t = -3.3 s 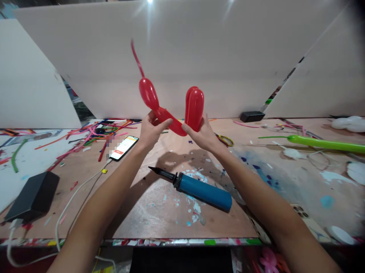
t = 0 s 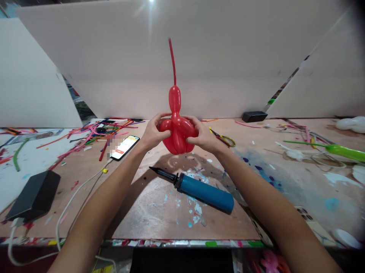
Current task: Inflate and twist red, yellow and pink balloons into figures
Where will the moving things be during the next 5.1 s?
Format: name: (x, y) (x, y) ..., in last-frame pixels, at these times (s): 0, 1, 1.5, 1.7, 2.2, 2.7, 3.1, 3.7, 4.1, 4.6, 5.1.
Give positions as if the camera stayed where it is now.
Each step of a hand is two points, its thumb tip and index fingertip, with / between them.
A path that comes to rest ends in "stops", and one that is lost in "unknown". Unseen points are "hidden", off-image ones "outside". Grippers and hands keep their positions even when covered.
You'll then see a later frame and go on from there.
red twisted balloon: (177, 127) (178, 127) (176, 122) (176, 121) (176, 121) (177, 116) (181, 119) (176, 121) (163, 119) (162, 120) (171, 120)
left hand: (173, 134)/(174, 115) (177, 128)/(178, 127) (178, 125)/(181, 122) (174, 124)/(179, 122) (177, 128)/(175, 124) (180, 126)/(173, 123) (186, 132)/(184, 130) (186, 128)/(186, 124) (162, 113)/(170, 112) (155, 112)/(168, 112) (173, 116)/(180, 119)
right hand: (185, 141)/(181, 119) (189, 137)/(183, 123) (184, 125)/(184, 117) (185, 126)/(180, 116) (189, 120)/(183, 124) (184, 126)/(189, 120) (188, 123)/(193, 117) (191, 119)/(182, 113) (184, 124)/(185, 113) (177, 136)/(175, 137) (180, 135)/(180, 138)

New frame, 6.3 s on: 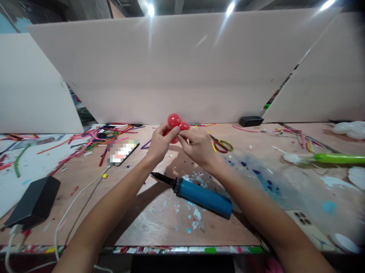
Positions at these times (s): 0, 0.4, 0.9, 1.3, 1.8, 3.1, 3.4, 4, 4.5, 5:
red twisted balloon: (176, 124) (178, 133) (175, 133) (181, 133) (184, 123) (180, 131) (182, 130) (185, 129) (177, 139) (173, 130)
left hand: (179, 126)/(180, 128) (176, 131)/(178, 129) (177, 131)/(179, 132) (175, 133)/(175, 135) (177, 130)/(177, 133) (176, 130)/(177, 130) (180, 132)/(182, 132) (178, 139)/(183, 130) (182, 141)/(180, 141) (178, 134)/(177, 134)
right hand: (179, 135)/(179, 141) (182, 136)/(178, 135) (184, 138)/(179, 142) (180, 139)/(183, 138) (192, 134)/(184, 125) (181, 135)/(176, 132) (183, 133)/(178, 132) (185, 129)/(184, 131) (183, 139)/(181, 140) (179, 131)/(180, 136)

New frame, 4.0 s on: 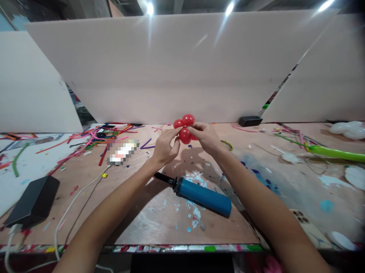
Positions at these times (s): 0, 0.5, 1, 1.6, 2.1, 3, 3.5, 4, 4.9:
red twisted balloon: (185, 128) (176, 138) (173, 130) (180, 140) (179, 143) (186, 123) (185, 110) (175, 112) (175, 139)
left hand: (178, 139)/(183, 129) (182, 140)/(179, 140) (178, 134)/(176, 134) (180, 134)/(185, 132) (177, 135)/(177, 139) (178, 134)/(175, 137) (178, 130)/(178, 132) (169, 120)/(173, 124) (179, 145)/(179, 131)
right hand: (184, 128)/(183, 130) (182, 138)/(180, 140) (179, 130)/(180, 136) (185, 134)/(180, 133) (182, 137)/(176, 136) (182, 137)/(178, 134) (185, 134)/(178, 130) (183, 137)/(176, 134) (178, 139)/(179, 128)

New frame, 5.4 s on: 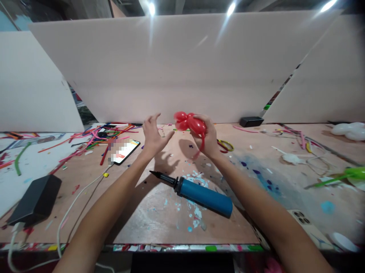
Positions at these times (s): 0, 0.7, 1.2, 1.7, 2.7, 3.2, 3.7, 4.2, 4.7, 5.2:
red twisted balloon: (188, 123) (193, 113) (219, 114) (180, 129) (181, 127) (174, 126) (170, 135) (164, 138) stops
left hand: (174, 132)/(160, 115) (178, 132)/(171, 126) (166, 129)/(163, 129) (186, 145)/(176, 130) (183, 140)/(178, 134) (177, 137)/(174, 133) (167, 128)/(162, 124) (149, 122)/(152, 133) (148, 123)/(155, 130) (148, 126)/(154, 132)
right hand: (190, 131)/(192, 118) (175, 144)/(173, 139) (206, 134)/(211, 136) (178, 152)/(177, 149) (180, 147)/(177, 150) (178, 146)/(176, 149) (176, 157)/(174, 157) (171, 158)/(170, 158) stops

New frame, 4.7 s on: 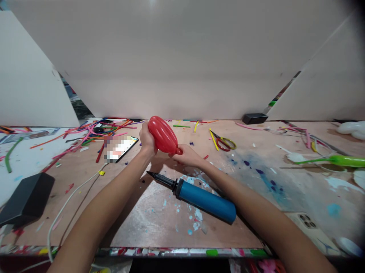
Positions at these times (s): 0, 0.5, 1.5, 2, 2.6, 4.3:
red twisted balloon: (163, 136) (161, 137) (185, 117) (194, 110) stops
uninflated purple balloon: (147, 141) (147, 141) (147, 141) (147, 141) (150, 143) (158, 140)
left hand: (147, 118)/(154, 126) (146, 122)/(153, 128) (137, 125)/(134, 123) (155, 134)/(155, 130) (149, 144)/(150, 145) (110, 128)/(108, 128)

